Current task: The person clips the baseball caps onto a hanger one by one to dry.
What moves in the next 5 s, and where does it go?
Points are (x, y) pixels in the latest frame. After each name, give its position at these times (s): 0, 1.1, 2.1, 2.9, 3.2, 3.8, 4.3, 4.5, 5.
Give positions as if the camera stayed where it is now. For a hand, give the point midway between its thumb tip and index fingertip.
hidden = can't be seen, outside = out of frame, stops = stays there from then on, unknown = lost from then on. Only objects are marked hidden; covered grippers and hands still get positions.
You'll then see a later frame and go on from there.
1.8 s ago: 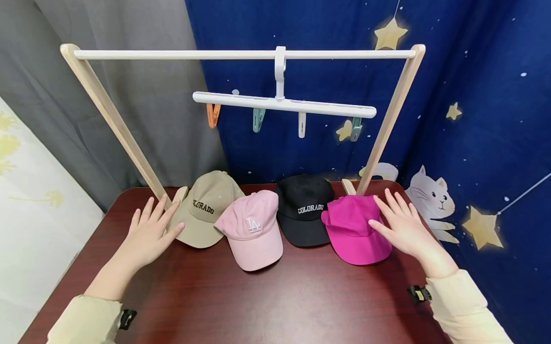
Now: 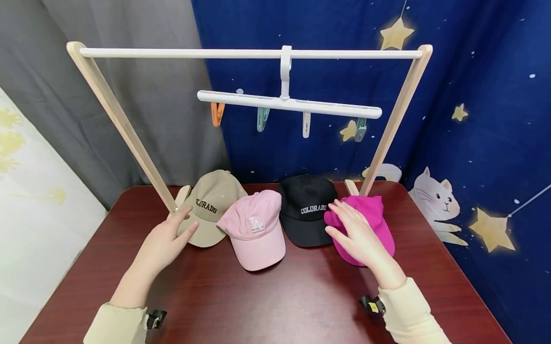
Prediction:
left hand: (189, 215) (197, 226) (204, 232) (211, 234) (214, 233) (220, 235) (225, 236) stops
right hand: (323, 218) (298, 225) (287, 231) (281, 235) (278, 237) (275, 238) stops

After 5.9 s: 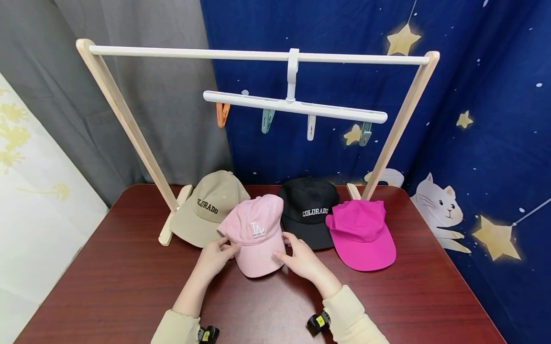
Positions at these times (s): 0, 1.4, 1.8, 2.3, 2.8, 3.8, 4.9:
light pink LA baseball cap: (255, 234) (258, 231) (259, 232) (260, 230) (260, 226) (262, 219) (260, 211)
left hand: (230, 243) (234, 244) (235, 243) (235, 239) (234, 235) (236, 228) (232, 221)
right hand: (273, 243) (275, 242) (275, 241) (275, 240) (275, 237) (277, 229) (276, 221)

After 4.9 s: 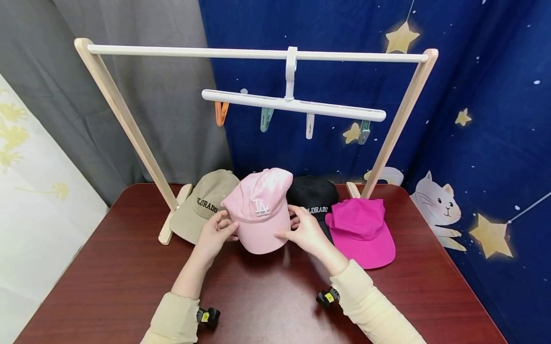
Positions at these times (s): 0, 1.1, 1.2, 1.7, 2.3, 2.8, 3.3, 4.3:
light pink LA baseball cap: (259, 209) (257, 206) (258, 205) (258, 200) (258, 196) (257, 190) (255, 188) (252, 187)
left hand: (231, 219) (228, 217) (228, 216) (229, 211) (228, 206) (228, 200) (226, 197) (222, 192)
right hand: (276, 219) (274, 216) (274, 216) (274, 211) (274, 206) (274, 201) (273, 199) (271, 195)

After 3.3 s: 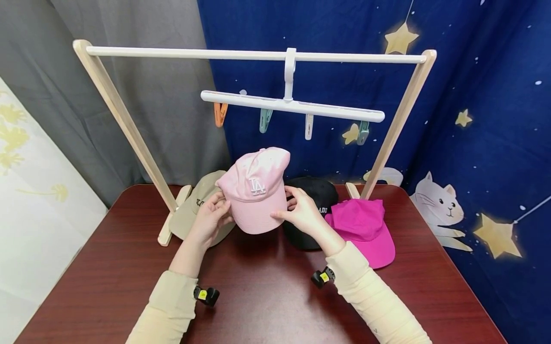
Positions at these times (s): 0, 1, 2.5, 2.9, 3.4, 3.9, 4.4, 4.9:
left hand: (225, 198) (222, 193) (218, 193) (217, 194) stops
right hand: (273, 200) (271, 196) (273, 141) (270, 131) (270, 123) (267, 118) stops

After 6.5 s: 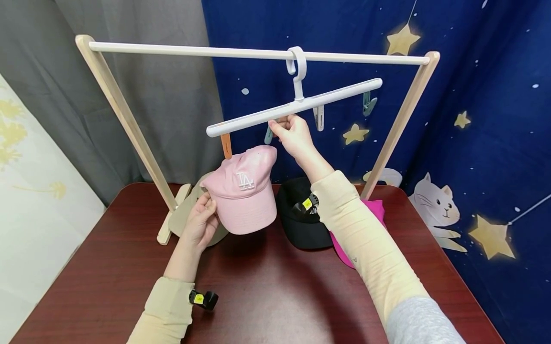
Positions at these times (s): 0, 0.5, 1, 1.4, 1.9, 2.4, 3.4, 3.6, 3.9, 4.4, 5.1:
light pink LA baseball cap: (242, 189) (242, 189) (242, 188) (244, 185) (245, 184) (245, 182) (254, 179) (255, 177) (257, 175) (270, 171) (271, 169)
left hand: (211, 195) (211, 196) (210, 195) (211, 193) (212, 194) (214, 196) (217, 197) (217, 197) (216, 198) (217, 200) (222, 204)
right hand: (266, 122) (269, 123) (269, 123) (267, 124) (266, 124) (264, 124) (264, 131) (265, 133) (268, 137) (275, 143) (287, 153)

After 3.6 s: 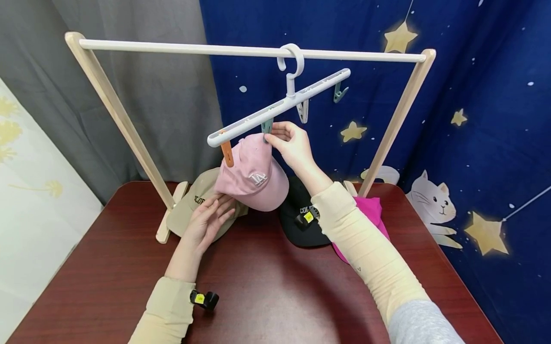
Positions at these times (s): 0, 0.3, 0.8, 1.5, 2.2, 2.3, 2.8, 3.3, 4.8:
light pink LA baseball cap: (253, 175) (255, 173) (268, 169) stops
left hand: (215, 195) (214, 196) (215, 198) (220, 201) (227, 205) (228, 205) (233, 207) (239, 210) (263, 220)
right hand: (263, 130) (266, 134) (273, 141) (285, 150) (299, 162) (301, 164) (312, 176) (316, 189) (332, 215)

